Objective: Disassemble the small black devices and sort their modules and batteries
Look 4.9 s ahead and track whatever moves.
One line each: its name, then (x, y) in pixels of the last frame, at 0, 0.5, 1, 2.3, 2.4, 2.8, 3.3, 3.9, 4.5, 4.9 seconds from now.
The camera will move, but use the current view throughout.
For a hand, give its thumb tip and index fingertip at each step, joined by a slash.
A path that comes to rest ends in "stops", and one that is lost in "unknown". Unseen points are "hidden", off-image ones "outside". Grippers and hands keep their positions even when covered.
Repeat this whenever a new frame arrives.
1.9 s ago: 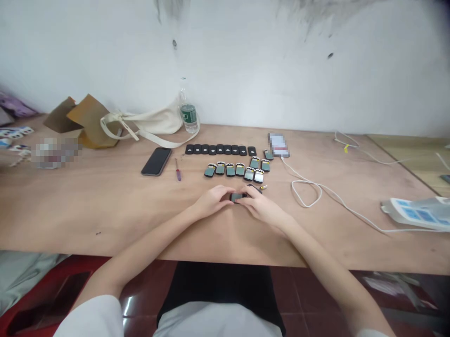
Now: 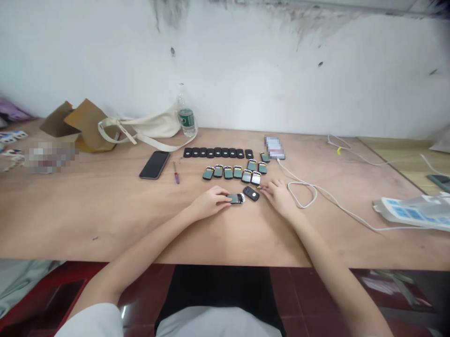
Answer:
black device module with green face: (236, 198) (237, 202) (235, 201) (235, 200) (236, 200) (236, 200) (238, 203) (260, 165) (255, 153) (255, 153)
small yellow battery: (260, 187) (259, 184) (242, 201) (240, 201) (241, 201) (240, 200) hidden hidden hidden hidden
left hand: (230, 204)/(232, 201) (231, 206)/(234, 205) (231, 206)/(234, 205) (231, 205)/(233, 204) (231, 206)/(232, 204) (231, 206)/(232, 204) (234, 202)/(231, 200) (229, 192)/(230, 196) stops
right hand: (262, 189)/(260, 189) (260, 186)/(259, 187) (242, 195)/(238, 199) (238, 206)/(236, 195) (238, 206)/(236, 195) (239, 205)/(236, 192) (240, 208)/(241, 193) (255, 171)/(261, 154) (256, 158)/(253, 140) (254, 159)/(251, 143)

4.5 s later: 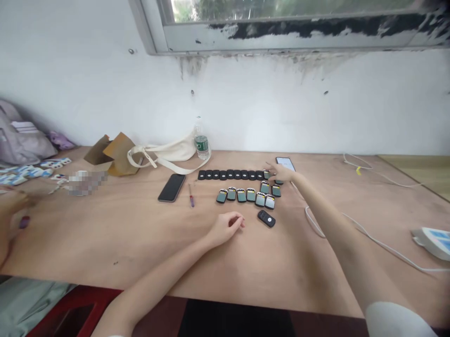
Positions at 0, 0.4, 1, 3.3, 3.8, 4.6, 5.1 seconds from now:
black device module with green face: (267, 174) (267, 174) (290, 200) hidden (290, 201) stops
black device module with green face: (221, 196) (221, 196) (221, 196) (221, 196) (221, 196) (209, 185) (202, 183)
black device module with green face: (231, 194) (231, 194) (231, 194) (231, 194) (231, 194) (219, 185) (211, 183)
black device module with green face: (241, 195) (241, 195) (241, 195) (241, 195) (241, 195) (228, 185) (220, 183)
black device cover: (266, 218) (266, 218) (266, 218) hidden (269, 174) stops
left hand: (244, 218)/(245, 223) (244, 218)/(245, 224) (243, 219)/(245, 224) (226, 179)/(225, 171) (228, 206)/(232, 185) (211, 193)/(213, 183) (204, 192)/(208, 182)
right hand: (269, 179)/(264, 162) (267, 181)/(262, 164) (290, 207)/(285, 190) unknown

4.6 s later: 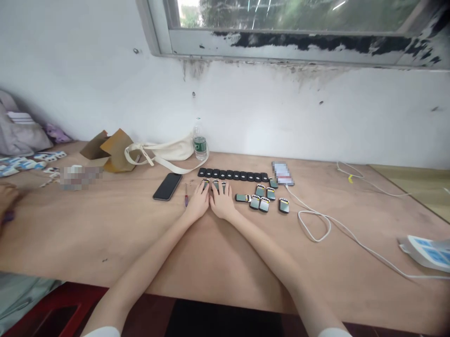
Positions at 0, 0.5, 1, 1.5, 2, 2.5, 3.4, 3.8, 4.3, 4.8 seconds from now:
black device module with green face: (215, 186) (207, 184) (206, 183) (206, 184) (206, 184) (206, 184) (206, 184) hidden hidden hidden
black device module with green face: (224, 186) (216, 184) stops
black device module with green face: (242, 198) (242, 198) (242, 198) (242, 198) (242, 198) (223, 191) (221, 185) stops
black device module with green face: (255, 201) (255, 201) (255, 201) (255, 201) (255, 201) (255, 201) (255, 201) (254, 201) (232, 187) (230, 185)
black device module with green face: (264, 204) (264, 204) (264, 204) (264, 204) (264, 204) (264, 204) (264, 204) (263, 204) (241, 187) (238, 186)
right hand: (210, 196)/(213, 184) (203, 193)/(205, 182) (204, 193)/(210, 181) (204, 193)/(209, 182) (217, 201)/(226, 188) (222, 197)/(222, 187) (227, 199)/(228, 186) (246, 216)/(251, 201) (224, 200)/(231, 185) (222, 197)/(227, 183)

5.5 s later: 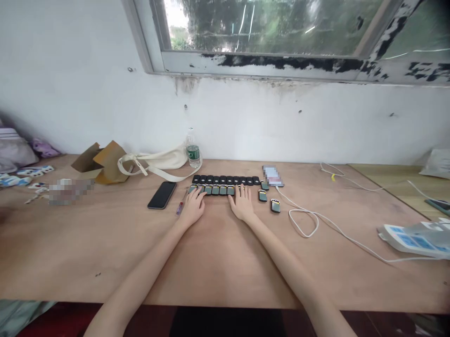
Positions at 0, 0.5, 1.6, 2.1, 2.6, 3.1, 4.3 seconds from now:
black device module with green face: (275, 206) (275, 206) (277, 206) hidden hidden hidden (253, 191)
black device module with green face: (262, 196) (264, 196) (245, 191) stops
right hand: (230, 196)/(237, 186) (242, 194)/(250, 184) (251, 201)/(259, 191) (246, 199)/(253, 190) (245, 194)/(248, 185) (259, 191)/(263, 185) (256, 195)/(257, 189)

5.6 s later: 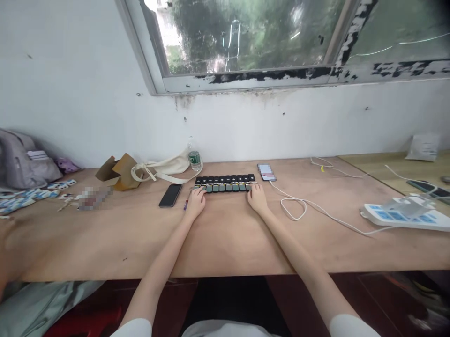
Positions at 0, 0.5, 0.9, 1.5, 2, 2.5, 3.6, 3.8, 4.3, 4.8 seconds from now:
black device module with green face: hidden (196, 189) (196, 189) (194, 191) (201, 204) (234, 210) stops
left hand: (202, 196)/(208, 192) (205, 197)/(211, 194) (205, 198)/(211, 193) (200, 198)/(199, 190) (208, 209)/(205, 207) (233, 215)/(235, 213) stops
right hand: (251, 191)/(248, 186) (249, 194)/(245, 191) (248, 195)/(244, 191) (248, 195)/(243, 191) (248, 198)/(242, 195) (242, 206)/(237, 207) (239, 203)/(236, 209) (239, 203)/(237, 210) (239, 202)/(237, 209) (237, 205)/(238, 208)

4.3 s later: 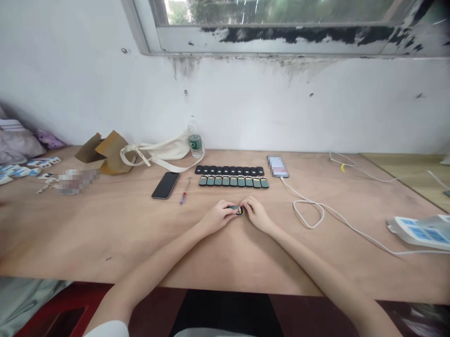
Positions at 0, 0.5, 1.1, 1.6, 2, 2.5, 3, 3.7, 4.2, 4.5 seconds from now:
black device module with green face: (237, 210) (236, 210) (200, 183) (194, 181) stops
black device module with green face: (202, 181) (202, 181) (202, 181) (202, 181) (203, 180) (222, 207) (237, 209) (236, 209) (231, 205) (206, 181)
small yellow battery: (240, 211) (240, 211) (264, 196) stops
small yellow battery: hidden hidden hidden hidden hidden hidden (240, 209) (241, 209) (247, 211) (262, 200)
left hand: (236, 215)/(239, 213) (236, 215)/(239, 214) (203, 185)/(202, 184) (198, 181)/(199, 180) (205, 185)/(206, 182) (223, 213)/(224, 209) (234, 216)/(237, 216) (234, 215)/(238, 215) (228, 211)/(231, 210) (207, 188)/(207, 187)
right hand: (245, 202)/(241, 208) (242, 205)/(243, 208) (266, 197)/(264, 198) (266, 196)/(264, 198) (266, 196)/(264, 198) (266, 196)/(263, 197) (249, 202)/(245, 206) (244, 201)/(242, 208) (249, 211)/(247, 211) (265, 202)/(263, 202)

